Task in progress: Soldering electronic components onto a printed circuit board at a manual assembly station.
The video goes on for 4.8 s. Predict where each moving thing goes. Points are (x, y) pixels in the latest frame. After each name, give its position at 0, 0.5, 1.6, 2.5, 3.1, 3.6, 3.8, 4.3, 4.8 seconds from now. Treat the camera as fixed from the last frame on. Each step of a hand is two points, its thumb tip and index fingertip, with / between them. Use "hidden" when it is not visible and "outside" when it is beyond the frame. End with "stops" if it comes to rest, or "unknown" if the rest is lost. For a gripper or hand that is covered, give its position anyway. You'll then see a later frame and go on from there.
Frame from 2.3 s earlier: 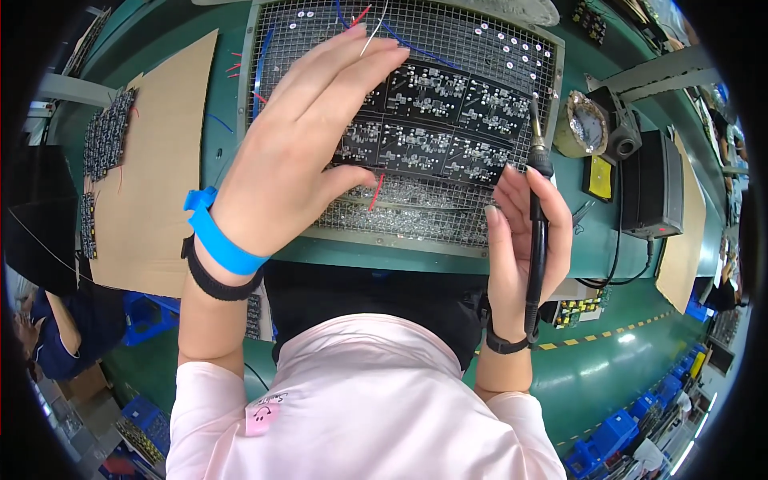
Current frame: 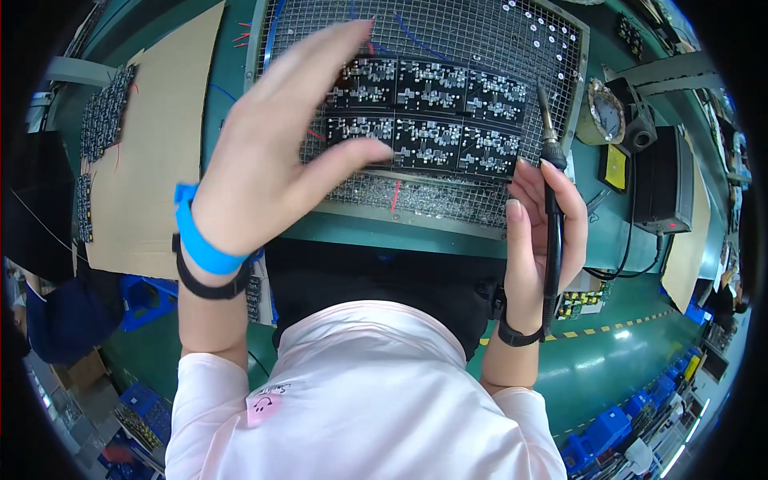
black-handled soldering iron: (553, 184) (541, 197) (552, 171) (566, 176) (567, 176) (559, 203) (541, 206) (533, 205) (538, 214)
silver solder wire: hidden (287, 59) (390, 146) (430, 129) (444, 123) (399, 120) (425, 127) (435, 120) hidden
left hand: (365, 154)/(400, 49) (318, 144)/(316, 74) (311, 176)/(324, 153) (342, 182)/(369, 149) (357, 176)/(390, 141) (314, 185)/(332, 148) (335, 180)/(361, 147) (353, 171)/(382, 138) unknown
right hand: (511, 203)/(542, 162) (503, 220)/(532, 182) (495, 197)/(544, 152) (528, 199)/(565, 164) (532, 202)/(565, 165) (559, 238)/(570, 185) (554, 236)/(556, 182) (527, 227)/(542, 181) (526, 237)/(546, 192)

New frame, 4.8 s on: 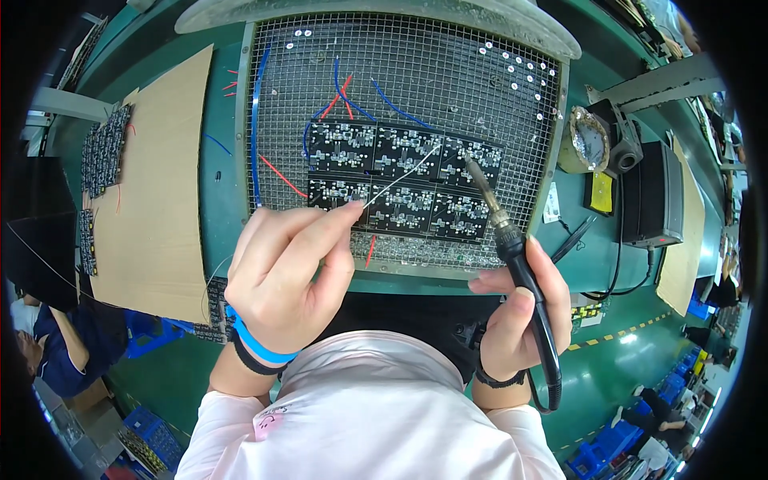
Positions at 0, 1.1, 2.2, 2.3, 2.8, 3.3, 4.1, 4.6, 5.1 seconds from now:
black-handled soldering iron: (517, 260) (496, 261) (510, 254) (507, 253) (468, 251) (460, 255) (471, 258) (453, 246) (457, 257)
silver solder wire: hidden hidden (375, 162) (360, 161) (364, 182) (353, 173) (336, 171) (356, 171) (349, 173)
right hand: (505, 283)/(525, 238) (483, 280)/(503, 238) (501, 274)/(525, 242) (497, 274)/(521, 242) (450, 271)/(478, 239) (453, 272)/(471, 243) (460, 276)/(482, 245) (431, 263)/(457, 233) (432, 275)/(464, 240)

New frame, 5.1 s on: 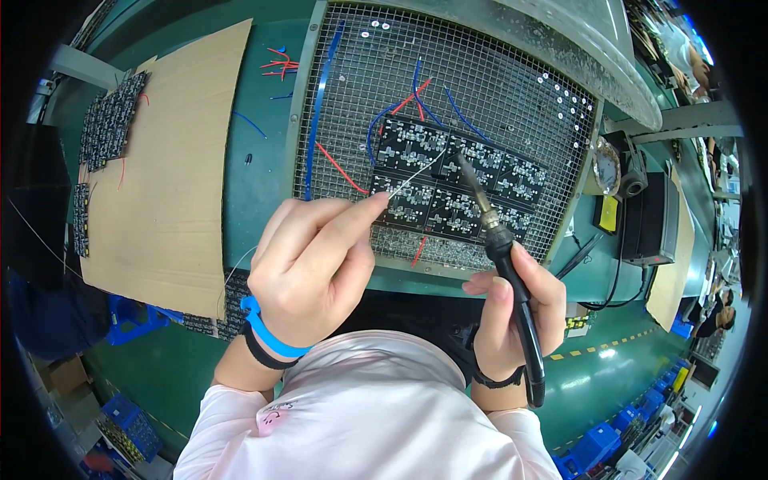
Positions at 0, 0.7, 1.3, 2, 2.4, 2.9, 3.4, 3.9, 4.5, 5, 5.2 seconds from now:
black-handled soldering iron: (505, 263) (513, 260) (467, 239) (448, 245) (433, 243) (461, 250) (455, 239) (469, 235) (452, 232) (486, 236) (484, 228)
silver solder wire: (416, 174) (382, 165) (373, 168) (375, 159) (373, 162) (360, 168) (378, 161) (363, 156) (379, 156) (383, 160) (387, 156)
left hand: (350, 231)/(378, 197) (323, 223)/(343, 192) (314, 220)/(330, 195) (314, 215)/(331, 185) (316, 216)/(332, 184) (303, 217)/(317, 190) (320, 214)/(337, 187) (307, 213)/(321, 185) (326, 205)/(343, 178) (322, 212)/(345, 184) (329, 209)/(352, 180)
right hand: (481, 278)/(513, 248) (506, 272)/(523, 246) (464, 255)/(477, 224) (439, 262)/(440, 231) (433, 260)/(416, 231) (436, 271)/(447, 235) (448, 256)/(465, 225) (443, 260)/(477, 221) (442, 247)/(461, 213) (491, 244)/(496, 215) (489, 234)/(492, 207)

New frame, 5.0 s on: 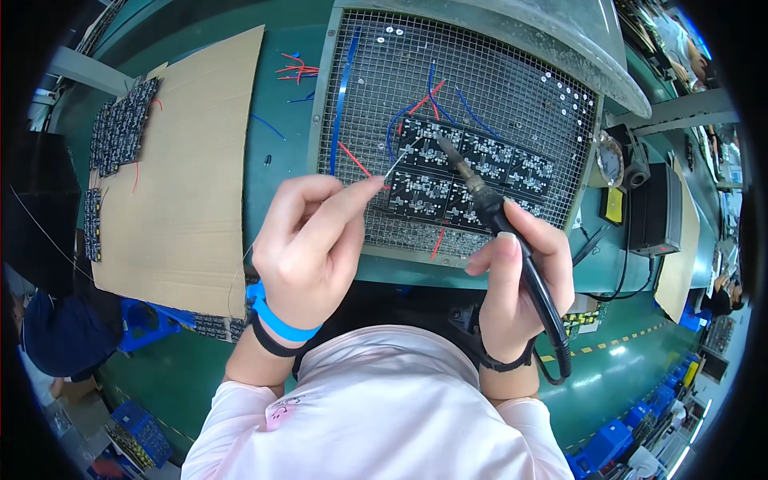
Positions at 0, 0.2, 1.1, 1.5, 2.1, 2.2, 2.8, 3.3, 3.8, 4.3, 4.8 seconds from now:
black-handled soldering iron: (500, 226) (498, 218) (502, 273) (473, 265) (462, 268) (461, 268) (481, 266) (480, 265) (478, 263) (485, 276) (468, 274)
silver solder wire: (402, 157) (406, 154) (375, 215) (390, 200) (391, 196) (385, 197) (401, 197) (401, 199) (401, 200) (386, 206) (395, 204)
left hand: (345, 208)/(368, 180) (351, 205)/(374, 176) (323, 258)/(339, 239) (339, 250)/(359, 229) (342, 240)/(360, 219) (338, 242)/(356, 221) (356, 235)/(378, 216) unknown
right hand: (505, 233)/(509, 206) (503, 223)/(505, 198) (505, 282)/(511, 259) (461, 279)/(481, 252) (445, 285)/(472, 257) (444, 285)/(472, 257) (475, 275)/(488, 250) (488, 269)/(489, 252) (486, 267)/(489, 250) (479, 283)/(495, 265) (455, 283)/(476, 264)

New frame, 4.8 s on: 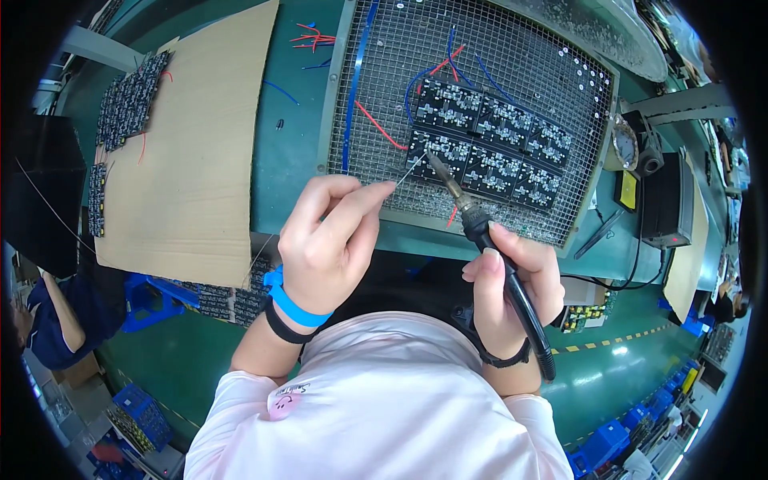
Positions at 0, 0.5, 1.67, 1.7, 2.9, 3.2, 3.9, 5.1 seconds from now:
black-handled soldering iron: (486, 242) (484, 243) (472, 240) (475, 241) (543, 264) (541, 262) (568, 275) (554, 270)
silver solder wire: (410, 168) (395, 172) (385, 170) (385, 175) (456, 187) (445, 183) (490, 206) (490, 194)
left hand: (367, 205)/(383, 184) (348, 203)/(358, 186) (339, 203)/(342, 191) (338, 204)/(341, 192) (396, 220)/(409, 210) (388, 215)/(402, 206) (433, 234)/(450, 217) (435, 222)/(452, 207)
right hand: (472, 252)/(494, 233) (469, 255)/(490, 232) (471, 250)/(487, 227) (476, 252)/(491, 230) (531, 273)/(551, 255) (534, 274)/(552, 253) (571, 283)/(579, 270) (556, 278)/(562, 264)

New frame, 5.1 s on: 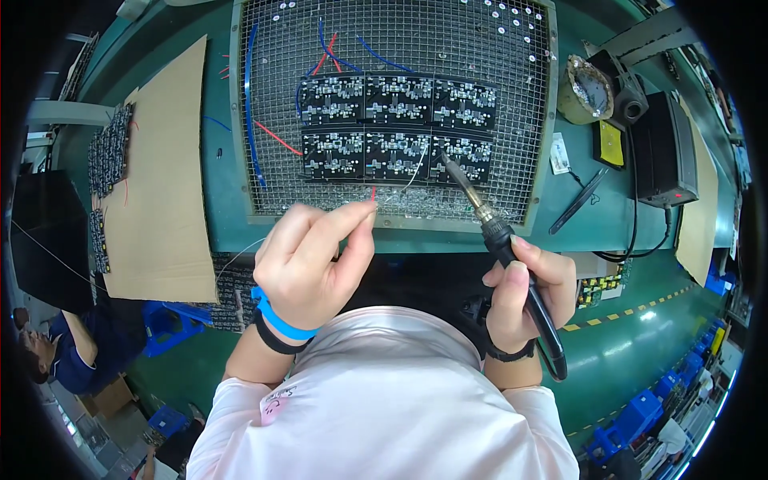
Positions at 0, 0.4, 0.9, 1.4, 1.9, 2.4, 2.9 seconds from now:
black circuit board panel: (398, 128) (398, 128) (398, 128) (399, 129) (446, 178) (420, 123) (409, 122)
black-handled soldering iron: (506, 254) (494, 248) (531, 251) (516, 173) (590, 200) (554, 155) (542, 202)
silver solder wire: (412, 180) (417, 188) (386, 180) (287, 100) (298, 135) (298, 95) (388, 168)
left hand: (357, 220)/(362, 203) (366, 220)/(373, 204) (331, 220)/(341, 204) (314, 188)/(297, 146) (337, 252)/(301, 186) (328, 185)/(305, 135) (335, 217)/(343, 193)
right hand: (509, 265)/(517, 246) (498, 259)/(508, 241) (540, 263)/(545, 243) (505, 193)/(513, 171) (577, 238)/(603, 175) (527, 167)/(558, 120) (555, 208)/(555, 175)

